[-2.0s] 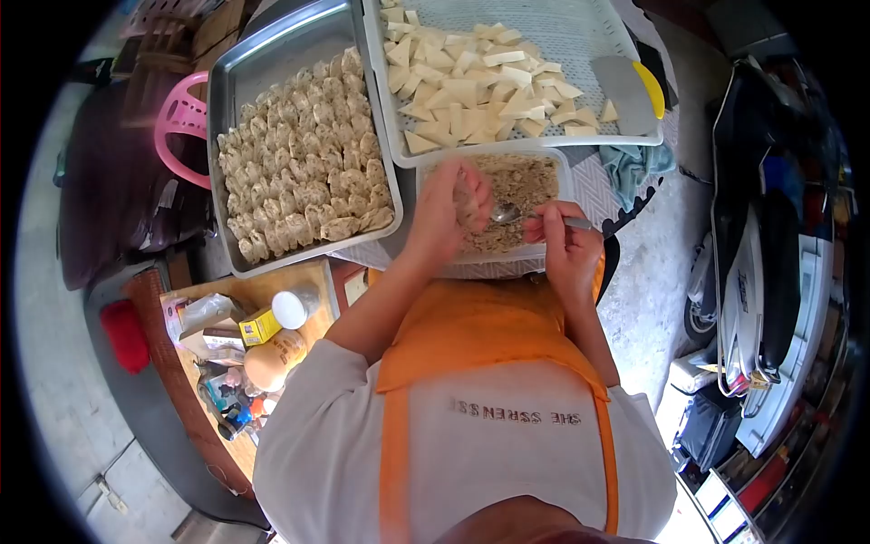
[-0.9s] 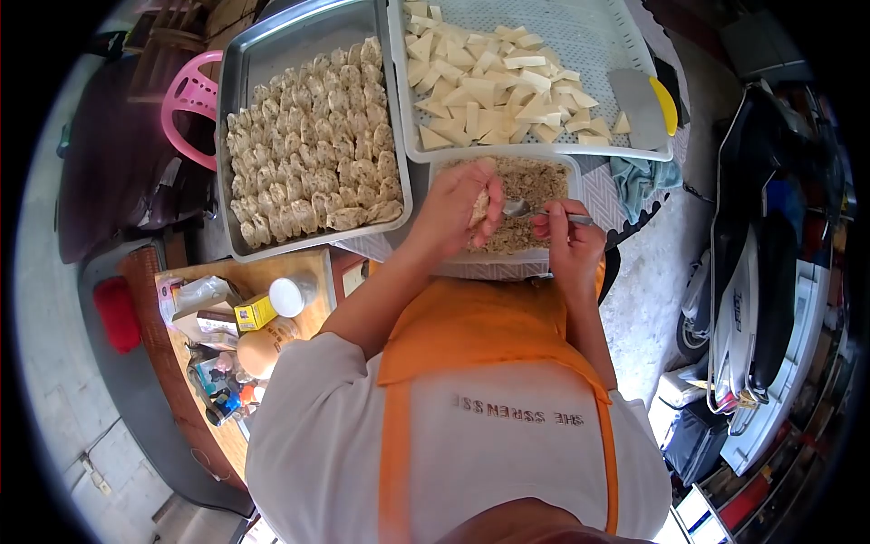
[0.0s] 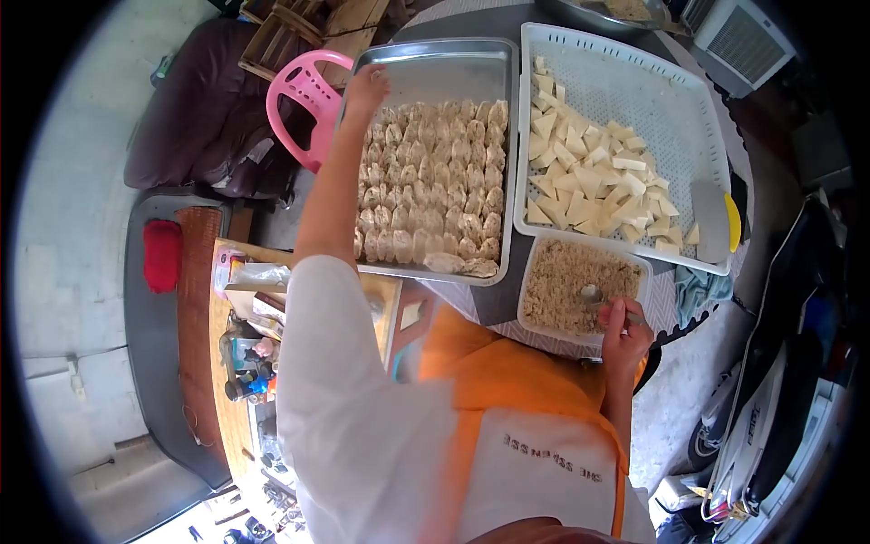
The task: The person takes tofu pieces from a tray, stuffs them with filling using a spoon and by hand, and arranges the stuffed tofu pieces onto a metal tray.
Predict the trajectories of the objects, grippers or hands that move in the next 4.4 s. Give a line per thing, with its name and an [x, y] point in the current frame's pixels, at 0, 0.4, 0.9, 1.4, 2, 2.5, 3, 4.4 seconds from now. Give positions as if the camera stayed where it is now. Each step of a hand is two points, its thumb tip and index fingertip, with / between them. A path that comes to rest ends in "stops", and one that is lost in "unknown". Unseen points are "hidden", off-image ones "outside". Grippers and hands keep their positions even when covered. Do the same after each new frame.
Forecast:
metal spoon: [608, 305] [606, 303] [607, 305] [612, 306] [621, 307] [622, 320] [600, 320] [627, 317]
stuffed tofu piece: [377, 84] [370, 111] [371, 113] [391, 117] stops
stuffed tofu piece: hidden hidden hidden hidden [572, 186] [592, 264] [592, 282] [592, 283]
left hand: [390, 77]/[388, 73] [377, 100]/[375, 97] [386, 88]/[383, 97] [579, 114]/[566, 106] [578, 190]/[585, 176] [591, 272]/[610, 243] [588, 280]/[615, 263] [589, 281]/[601, 275]
right hand: [619, 302]/[614, 302] [618, 299]/[612, 299] [617, 301]/[612, 301] [615, 302]/[612, 305] [630, 308]/[624, 307] [623, 332]/[627, 325] [601, 320]/[603, 310] [629, 305]/[631, 302]

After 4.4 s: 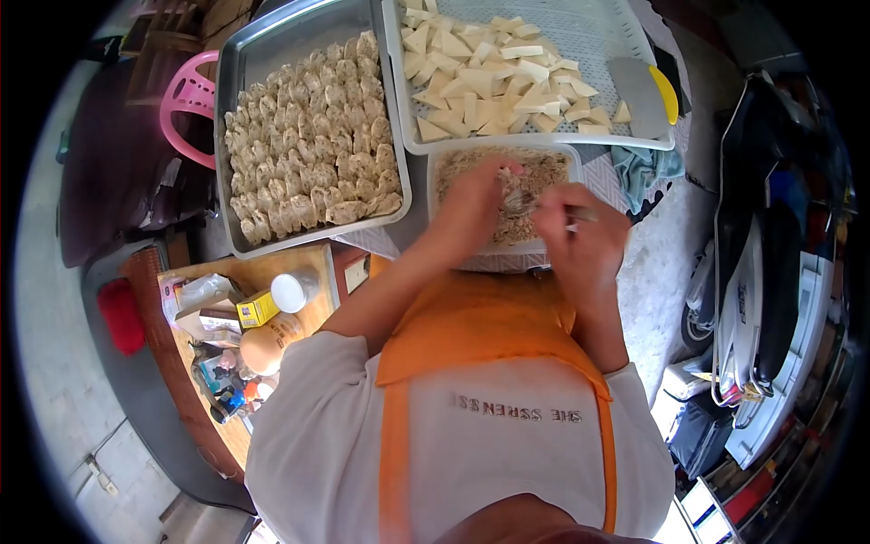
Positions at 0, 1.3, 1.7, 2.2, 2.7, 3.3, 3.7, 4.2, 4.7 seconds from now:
metal spoon: [546, 209] [569, 198] [564, 205] [568, 196] [571, 199] [557, 208] hidden hidden hidden
stuffed tofu piece: [506, 184] hidden hidden [501, 175] [480, 196] [483, 194] [472, 184] hidden hidden
left hand: [500, 182]/[513, 172] [484, 156]/[483, 198] [480, 158]/[477, 196] [510, 192]/[515, 160] [484, 160]/[490, 188] [481, 150]/[502, 173] [475, 154]/[488, 176] [467, 149]/[470, 187] [473, 156]/[481, 191]
right hand: [545, 195]/[548, 191] [590, 194]/[579, 192] [575, 203]/[567, 199] [592, 192]/[579, 190] [588, 195]/[579, 192] [549, 209]/[551, 203] [552, 192]/[547, 183] [540, 208]/[531, 199] [558, 200]/[554, 189]

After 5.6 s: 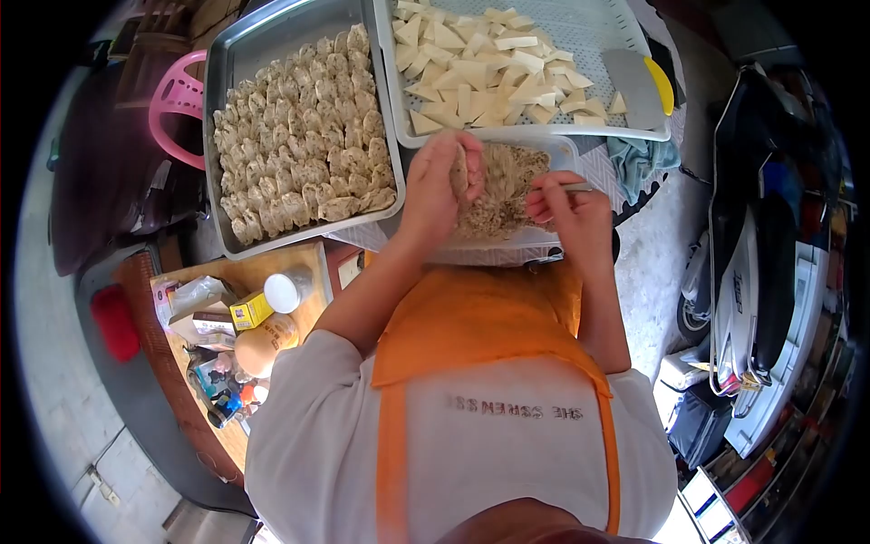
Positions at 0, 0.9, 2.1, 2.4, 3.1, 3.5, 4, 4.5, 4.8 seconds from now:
metal spoon: [557, 188] [510, 182] hidden hidden hidden [540, 219] [550, 227] [559, 209] [580, 200]
stuffed tofu piece: [459, 174] hidden hidden hidden [481, 171] [469, 183] [488, 185] [508, 187] [494, 172]
left hand: [449, 133]/[473, 147] [413, 135]/[435, 177] [431, 132]/[446, 175] [436, 132]/[451, 179] [459, 125]/[506, 140] [467, 141]/[492, 162] [479, 147]/[478, 190] [511, 156]/[520, 152] [504, 173]/[512, 152]
right hand: [546, 180]/[534, 190] [511, 175]/[504, 188] [556, 178]/[545, 162] [528, 227]/[514, 221] [581, 186]/[576, 178] [540, 218]/[536, 211] [540, 223]/[537, 216] [565, 204]/[551, 202] [597, 201]/[582, 194]

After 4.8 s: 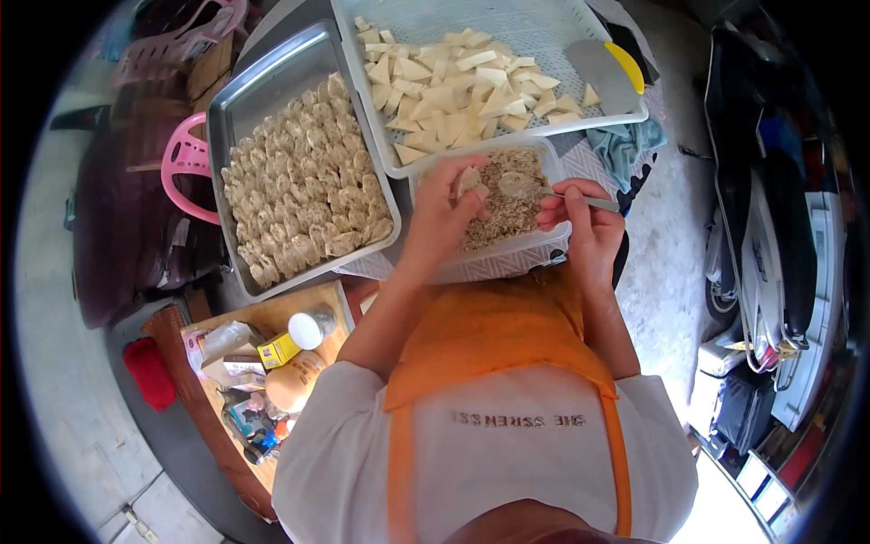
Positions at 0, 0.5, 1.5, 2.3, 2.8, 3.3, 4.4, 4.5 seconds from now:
metal spoon: [555, 193] [528, 198] [524, 198] [527, 203] [530, 203] [524, 199] [520, 232] [515, 232]
stuffed tofu piece: [469, 185] hidden hidden [235, 150] hidden hidden hidden hidden
left hand: [478, 183]/[483, 163] [452, 165]/[460, 203] [274, 122]/[276, 119] [223, 155]/[234, 148] [237, 118]/[241, 112] [382, 69]/[377, 61] [469, 187]/[479, 149] [473, 191]/[486, 156]
right hand: [570, 190]/[556, 187] [533, 195]/[526, 194] [528, 195]/[521, 196] [528, 195]/[521, 197] [525, 197]/[520, 196] [524, 197]/[520, 195] [526, 232]/[520, 225] [517, 236]/[511, 227]

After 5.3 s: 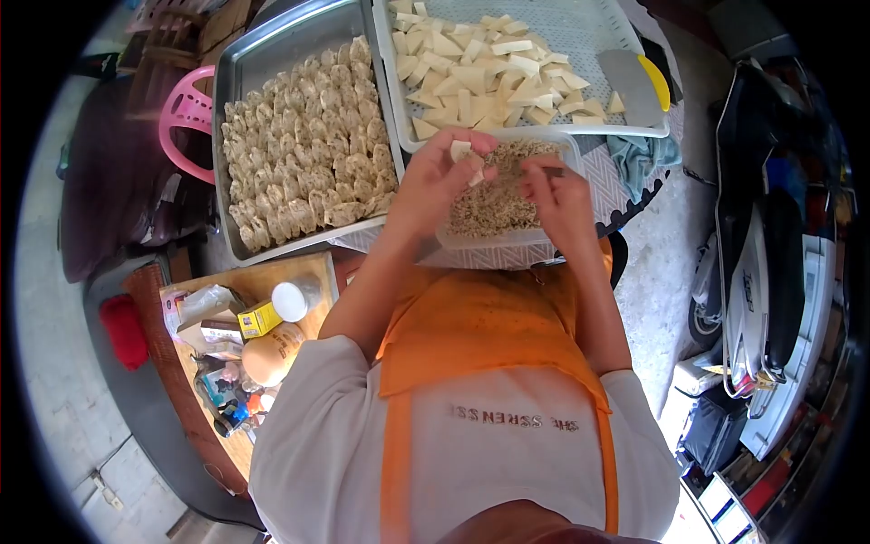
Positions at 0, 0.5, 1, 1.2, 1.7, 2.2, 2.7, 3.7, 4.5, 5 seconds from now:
metal spoon: [530, 170] [567, 186] [537, 199] [525, 187] [525, 180] [561, 179] [561, 173] [539, 180] [534, 176] [573, 178]
stuffed tofu piece: [466, 160] [489, 174] [505, 186] [503, 174] [481, 163] [490, 165] [481, 165] [480, 175] stops
left hand: [478, 164]/[487, 148] [485, 188]/[509, 156] [504, 191]/[526, 170] [504, 179]/[516, 168] [489, 157]/[498, 143] [503, 156]/[506, 153] [496, 150]/[503, 154] [469, 129]/[500, 150] [450, 129]/[499, 150] [453, 125]/[495, 159]
right hand: [535, 171]/[528, 169] [594, 180]/[576, 179] [529, 196]/[531, 192] [518, 186]/[518, 182] [533, 172]/[522, 181] [573, 175]/[560, 175] [568, 167]/[562, 176] [560, 180]/[543, 178] [548, 175]/[534, 175] [591, 181]/[576, 175]

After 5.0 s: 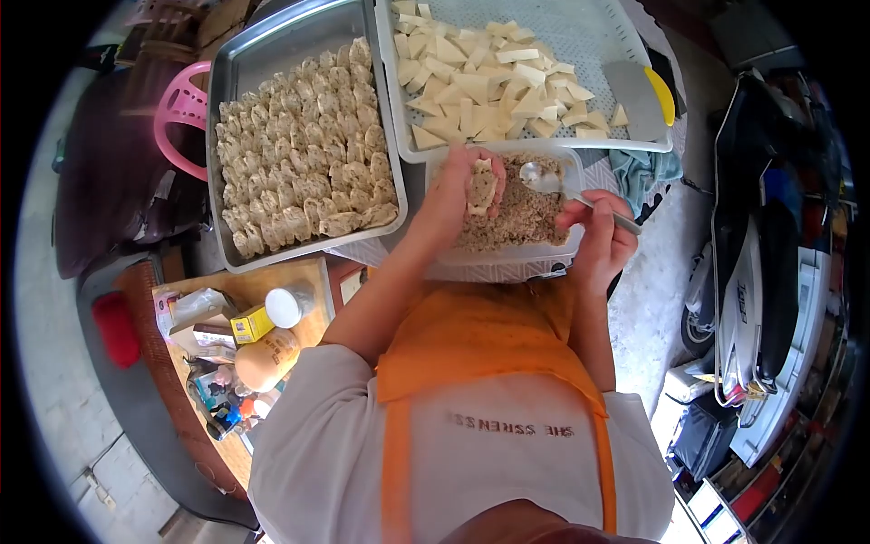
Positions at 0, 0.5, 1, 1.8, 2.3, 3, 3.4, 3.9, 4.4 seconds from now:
metal spoon: [576, 197] [550, 204] [553, 210] [539, 204] [537, 204] [538, 204] [541, 203] [541, 224] [514, 229]
stuffed tofu piece: [480, 188] [481, 200] [485, 202] [346, 24] [355, 37] stops
triangular tofu piece: hidden hidden hidden hidden hidden hidden [430, 35] [486, 178] [499, 190]
left hand: [456, 139]/[498, 175] [484, 165]/[488, 203] [494, 168]/[495, 201] [345, 9]/[343, 7] [358, 2]/[352, 10] [399, 1]/outside [438, 42]/[448, 25] [487, 183]/[502, 154] [497, 187]/[518, 168]
right hand: [595, 201]/[580, 194] [564, 204]/[553, 202] [559, 204]/[549, 206] [549, 205]/[545, 203] [549, 207]/[543, 204] [547, 206]/[543, 204] [550, 205]/[545, 203] [550, 232]/[547, 226] [521, 224]/[512, 215]

